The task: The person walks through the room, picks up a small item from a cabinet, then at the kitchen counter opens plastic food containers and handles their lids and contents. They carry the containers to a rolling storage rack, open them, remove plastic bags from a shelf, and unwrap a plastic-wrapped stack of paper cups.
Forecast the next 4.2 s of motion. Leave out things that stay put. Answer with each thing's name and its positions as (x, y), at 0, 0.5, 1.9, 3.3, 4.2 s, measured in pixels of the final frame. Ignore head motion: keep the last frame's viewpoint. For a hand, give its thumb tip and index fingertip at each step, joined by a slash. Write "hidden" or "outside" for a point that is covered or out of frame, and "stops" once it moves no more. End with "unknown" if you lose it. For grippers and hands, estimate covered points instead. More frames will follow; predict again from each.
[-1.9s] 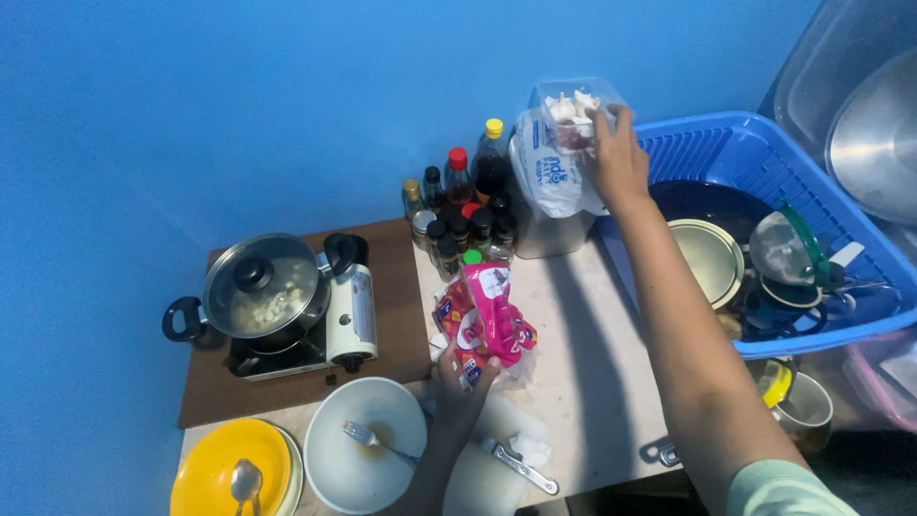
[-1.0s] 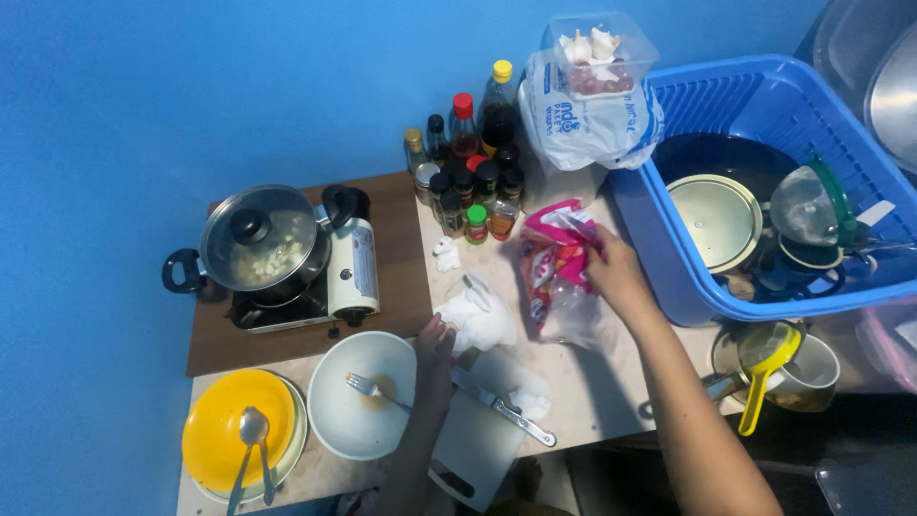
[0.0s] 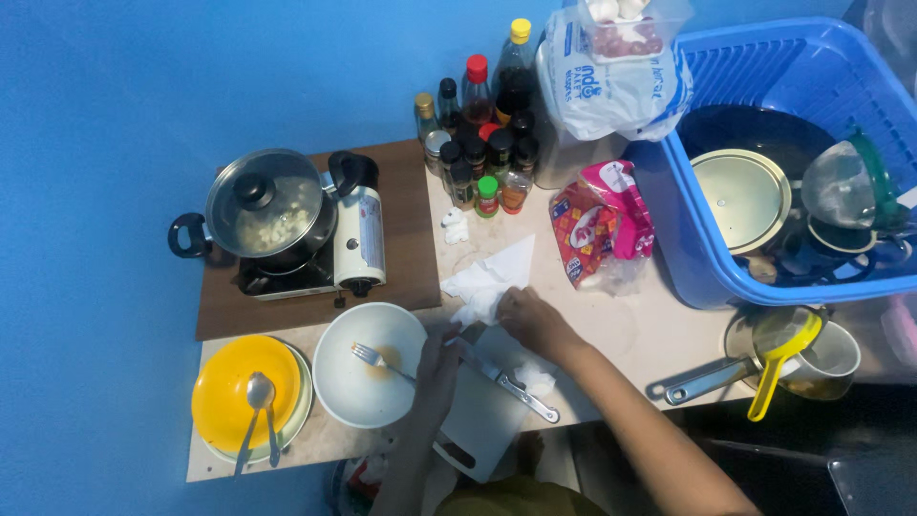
large white paper tissue: (491, 280) (496, 281) (520, 291) (423, 472) (347, 484)
left hand: (460, 344)/(459, 327) (459, 355)/(464, 342) (469, 232)/(452, 206) (443, 474)/(442, 433) (360, 491)/(340, 475)
right hand: (502, 333)/(500, 314) (525, 385)/(519, 362) (519, 316)/(519, 287) (441, 475)/(427, 444) (381, 510)/(382, 508)

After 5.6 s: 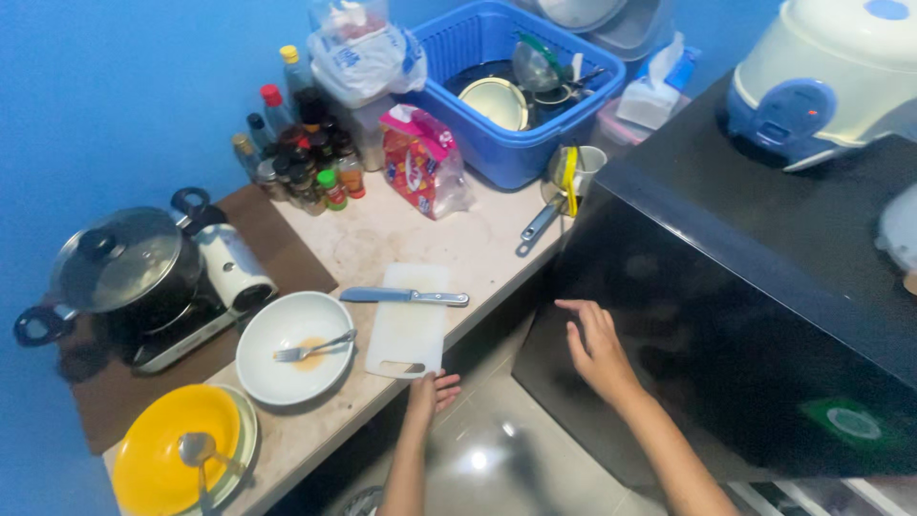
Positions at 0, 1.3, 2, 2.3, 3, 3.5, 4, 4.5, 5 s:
long translucent lidded food container: hidden hidden hidden hidden hidden outside outside outside (861, 505)
left hand: (432, 371)/(443, 372) (626, 468)/(629, 469) outside outside outside (820, 495)/(822, 480) (806, 470)/(807, 464) (784, 480)/(788, 476) (815, 508)/(814, 494)
right hand: (568, 325)/(561, 302) outside outside outside outside outside (799, 499)/(801, 490) outside outside

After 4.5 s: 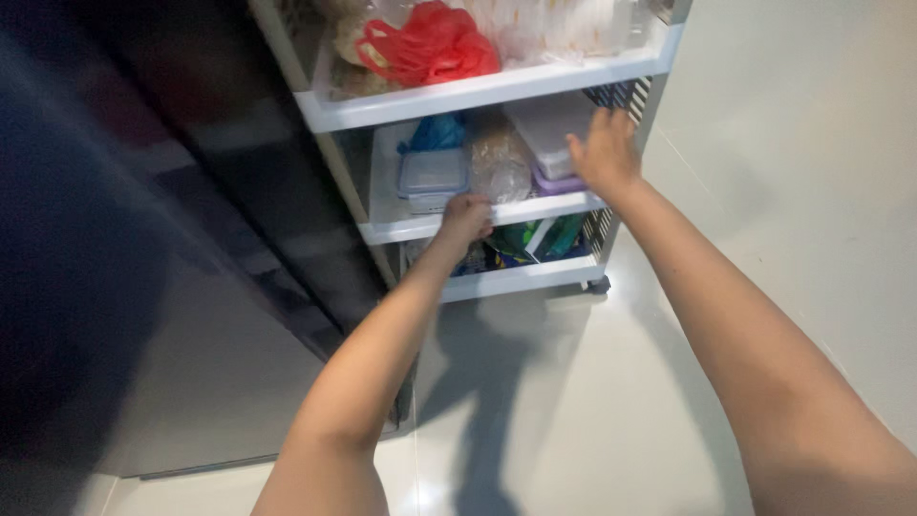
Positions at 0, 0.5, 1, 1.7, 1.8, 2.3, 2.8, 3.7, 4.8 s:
long translucent lidded food container: (553, 132) (550, 140) (542, 225) (558, 356) (567, 376) (571, 387) stops
left hand: (489, 210)/(491, 204) (520, 191)/(514, 184) (526, 210)/(522, 218) (531, 329)/(523, 316) (517, 328)/(506, 307) (500, 331)/(493, 327) (521, 224)/(518, 219) (494, 107)/(494, 75) (475, 112)/(492, 100)
right hand: (573, 143)/(602, 122) (580, 144)/(585, 153) (591, 251)/(584, 243) (569, 320)/(568, 312) (572, 342)/(569, 329) (573, 354)/(560, 325) (541, 245)/(542, 234) outside (548, 15)/outside

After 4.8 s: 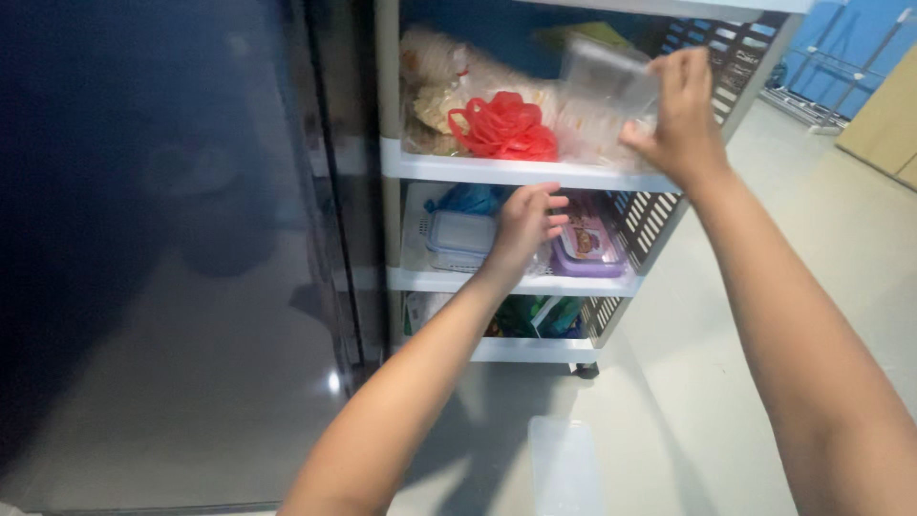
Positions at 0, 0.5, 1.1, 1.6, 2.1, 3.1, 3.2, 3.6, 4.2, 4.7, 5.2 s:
clear plastic food container: (610, 95) (581, 172) (584, 358) (573, 438) (567, 454) stops
square container with blue-rimmed lid: (463, 236) (463, 236) (463, 236) (463, 236) (463, 236) (460, 235) (460, 233) (466, 221) (552, 351) (578, 431) (585, 448)
left hand: (542, 192)/(555, 185) (535, 186)/(535, 189) (548, 352)/(554, 355) (512, 396)/(507, 388) (489, 302)/(479, 292) (432, 229)/(419, 240) (438, 230)/(417, 237) (459, 212)/(427, 220) (525, 334)/(500, 333) (540, 411)/(522, 415) (553, 427)/(525, 428)
right hand: (627, 130)/(656, 69) (600, 254)/(607, 224) (616, 360)/(625, 318) (597, 441)/(598, 394) (578, 387)/(584, 340) (483, 250)/(497, 245) (484, 245)/(500, 240) (498, 238)/(512, 233) (579, 349)/(566, 353) (599, 427)/(601, 448) (602, 433)/(597, 456)

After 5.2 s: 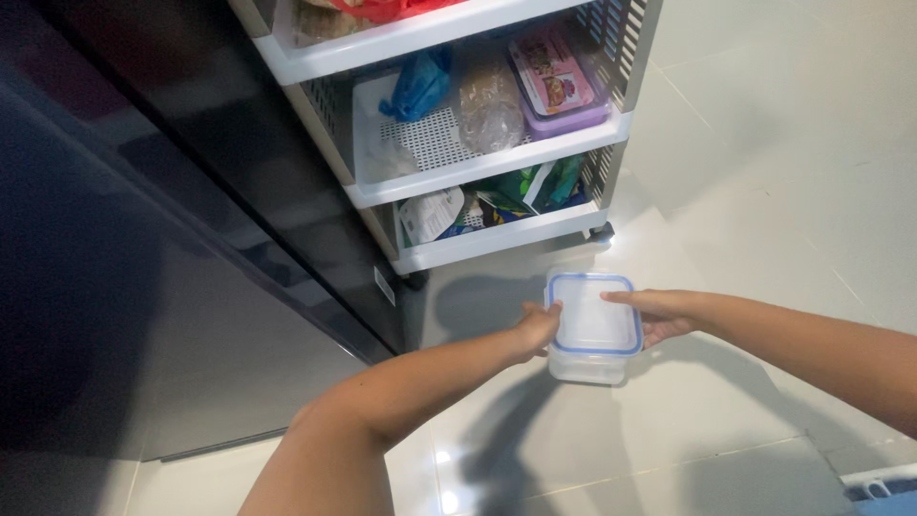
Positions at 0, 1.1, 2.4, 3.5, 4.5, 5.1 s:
thin translucent plastic glove: (390, 158) (390, 158) (496, 144) (530, 186) (491, 161) (479, 166)
thin translucent plastic glove: hidden hidden (502, 141) (547, 179) (569, 150) (582, 151)
left hand: (559, 301)/(536, 307) (518, 224)/(516, 216) (493, 153)/(489, 143) (509, 206)/(502, 154) (494, 158)/(496, 150) (471, 145)/(477, 115)
right hand: (607, 296)/(610, 317) (588, 279)/(588, 241) (511, 165)/(520, 142) (556, 192)/(530, 169) (583, 123)/(566, 127) (593, 123)/(597, 111)

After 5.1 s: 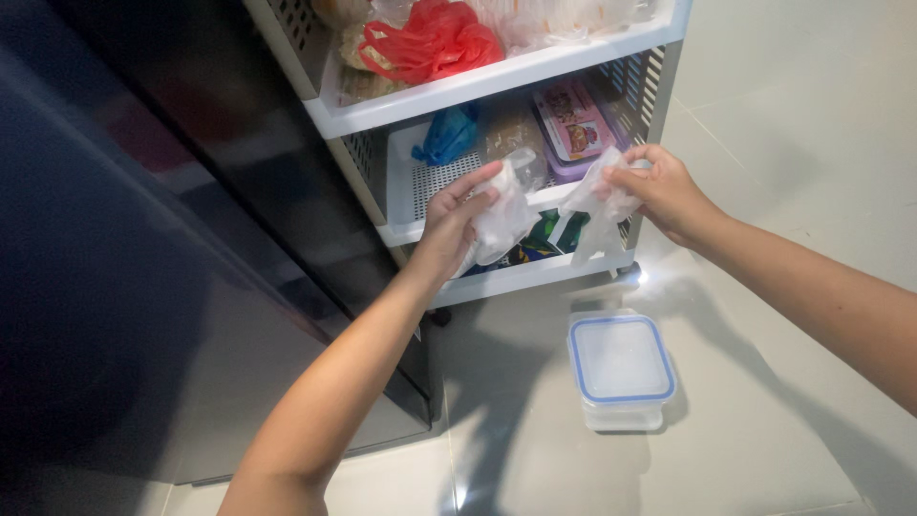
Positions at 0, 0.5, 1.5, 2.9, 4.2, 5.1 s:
thin translucent plastic glove: (502, 212) (506, 192) (517, 223) (452, 179) stops
thin translucent plastic glove: (602, 198) (599, 195) (546, 236) hidden hidden hidden
plastic-wrapped stack of brown paper cups: (513, 138) (513, 138) (513, 138) (517, 141) (549, 198) (583, 203)
left hand: (494, 195)/(500, 167) (507, 201)/(501, 148) (513, 191)/(531, 194) (542, 178)/(514, 124) (459, 165)/(455, 165) (529, 210)/(536, 192)
right hand: (612, 173)/(616, 161) (619, 196)/(586, 165) (547, 257)/(538, 246) (582, 226)/(578, 224) (603, 173)/(573, 182) (640, 183)/(611, 192)

